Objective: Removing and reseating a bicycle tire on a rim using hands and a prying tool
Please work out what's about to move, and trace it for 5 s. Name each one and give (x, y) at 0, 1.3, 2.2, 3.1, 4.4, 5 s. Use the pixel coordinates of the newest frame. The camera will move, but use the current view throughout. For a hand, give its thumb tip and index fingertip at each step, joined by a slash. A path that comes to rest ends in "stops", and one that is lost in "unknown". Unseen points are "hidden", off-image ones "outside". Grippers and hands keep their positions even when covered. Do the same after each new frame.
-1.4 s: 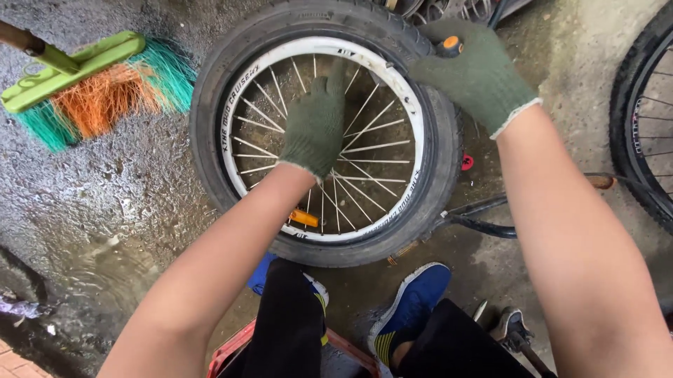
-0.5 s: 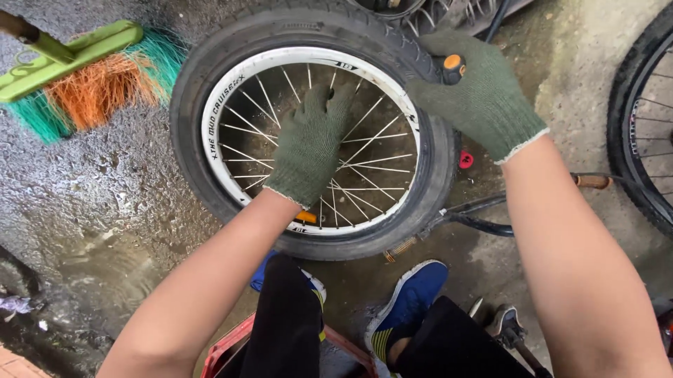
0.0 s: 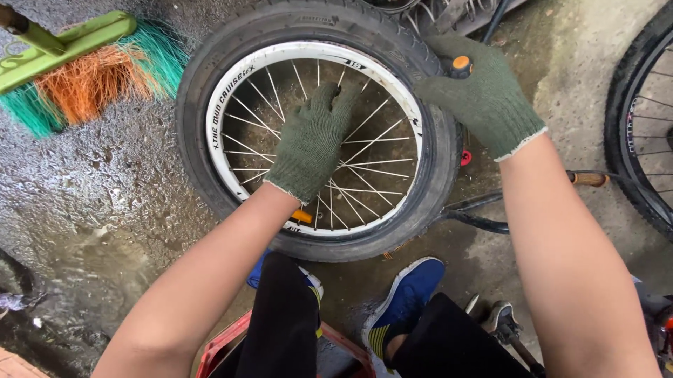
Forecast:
small bicycle wheel with white rim and black tire: (318, 132) (307, 137) (427, 319) outside (401, 364) (438, 364)
screwdriver with orange and black handle: (461, 66) (455, 103) outside outside (412, 366) (388, 373)
left hand: (335, 118)/(355, 82) (342, 119)/(371, 86) (393, 348)/(417, 322) outside outside outside
right hand: (423, 95)/(432, 36) (419, 120)/(424, 82) outside/(451, 315) outside/(441, 316) (363, 349)/(364, 297) (383, 343)/(381, 290)

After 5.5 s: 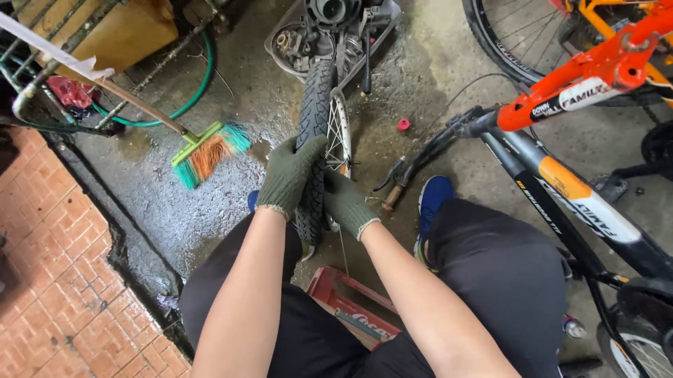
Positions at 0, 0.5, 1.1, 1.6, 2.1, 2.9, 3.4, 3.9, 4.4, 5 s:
small bicycle wheel with white rim and black tire: (321, 150) (325, 145) (331, 146) (333, 143) (336, 143) (338, 147) (330, 157) (329, 159) (336, 166) (335, 159)
screwdriver with orange and black handle: (341, 233) (339, 232) (345, 237) (350, 244) (355, 247) (364, 252) (377, 242) (393, 231) (411, 235) (407, 223)
left hand: (335, 136)/(315, 139) (325, 127)/(314, 136) (317, 119)/(305, 135) (321, 126)/(305, 140) (316, 130)/(302, 135) (316, 122)/(315, 136) (306, 125)/(312, 139) (317, 136)/(319, 141) (342, 144)/(335, 138) (329, 151)/(329, 139)
right hand: (310, 188)/(317, 169) (312, 188)/(313, 172) (317, 190)/(316, 174) (318, 189)/(317, 177) (319, 187)/(320, 182) (325, 191)/(324, 177) (349, 207)/(340, 191) (358, 185)/(349, 155) (343, 183)/(351, 161) (343, 180)/(355, 162)

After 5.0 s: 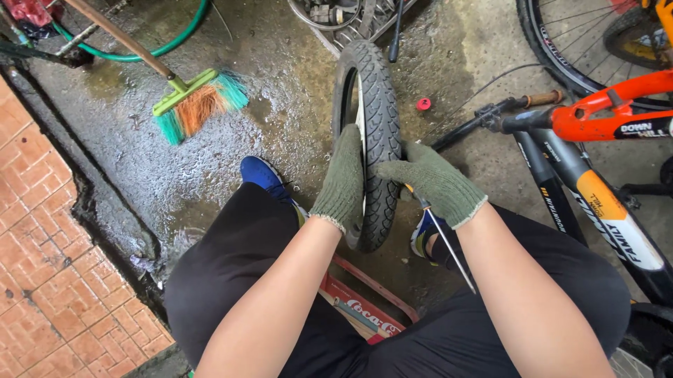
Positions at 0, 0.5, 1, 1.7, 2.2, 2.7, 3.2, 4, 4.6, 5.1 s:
small bicycle wheel with white rim and black tire: (367, 146) (368, 142) (369, 127) (368, 125) (368, 127) (367, 133) (362, 131) (361, 130) stops
screwdriver with orange and black handle: (437, 228) (439, 221) (463, 205) (451, 200) (454, 203) (454, 205) (449, 202) (437, 193) (441, 190) (444, 191)
left hand: (370, 138)/(362, 120) (373, 146)/(371, 124) (385, 136)/(387, 108) (375, 129)/(380, 107) (377, 119)/(382, 115) (377, 116)/(379, 122) (378, 122)/(381, 121) (378, 122)/(391, 116) (372, 125)/(383, 113) (363, 117)/(374, 111)
right hand: (374, 172)/(384, 151) (387, 156)/(395, 143) (422, 143)/(429, 140) (430, 124)/(431, 106) (431, 132)/(438, 122) (413, 140)/(426, 130) (409, 138)/(420, 131) (408, 123)/(411, 116) (412, 122)/(425, 119) (415, 123)/(426, 122)

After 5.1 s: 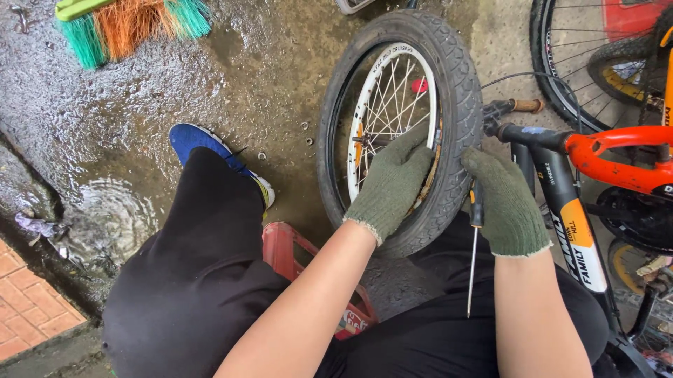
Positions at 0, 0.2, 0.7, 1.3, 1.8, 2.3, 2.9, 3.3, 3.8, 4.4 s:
small bicycle wheel with white rim and black tire: (399, 133) (397, 131) (394, 132) (393, 133) (391, 134) (390, 127) (386, 124) (394, 124) (407, 142) (398, 140)
screwdriver with orange and black handle: (475, 236) (473, 235) (464, 234) (463, 235) (450, 232) (452, 228) (437, 221) (441, 227) (444, 242) (432, 233)
left hand: (430, 144)/(428, 126) (428, 142)/(426, 122) (432, 152)/(434, 125) (419, 149)/(427, 120) (423, 151)/(428, 126) (418, 147)/(422, 124) (419, 146)/(419, 132) (434, 150)/(421, 125) (427, 159)/(415, 134) (424, 164)/(409, 130)
right hand: (465, 149)/(469, 146) (462, 149)/(470, 142) (453, 146)/(464, 133) (454, 146)/(466, 125) (439, 149)/(453, 134) (444, 145)/(457, 125) (433, 140)/(450, 121) (418, 142)/(434, 130) (426, 151)/(429, 143) (431, 140)/(428, 142)

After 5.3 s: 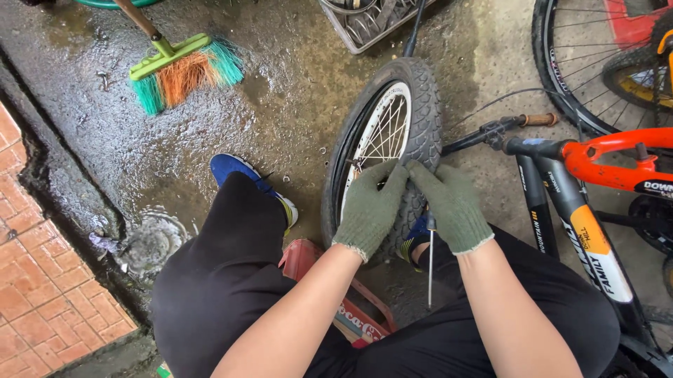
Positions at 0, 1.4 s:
small bicycle wheel with white rim and black tire: (382, 158) (386, 206)
screwdriver with orange and black handle: (431, 244) (455, 280)
left hand: (405, 167)/(400, 164) (408, 235)/(404, 209)
right hand: (403, 168)/(413, 176) (420, 216)/(414, 217)

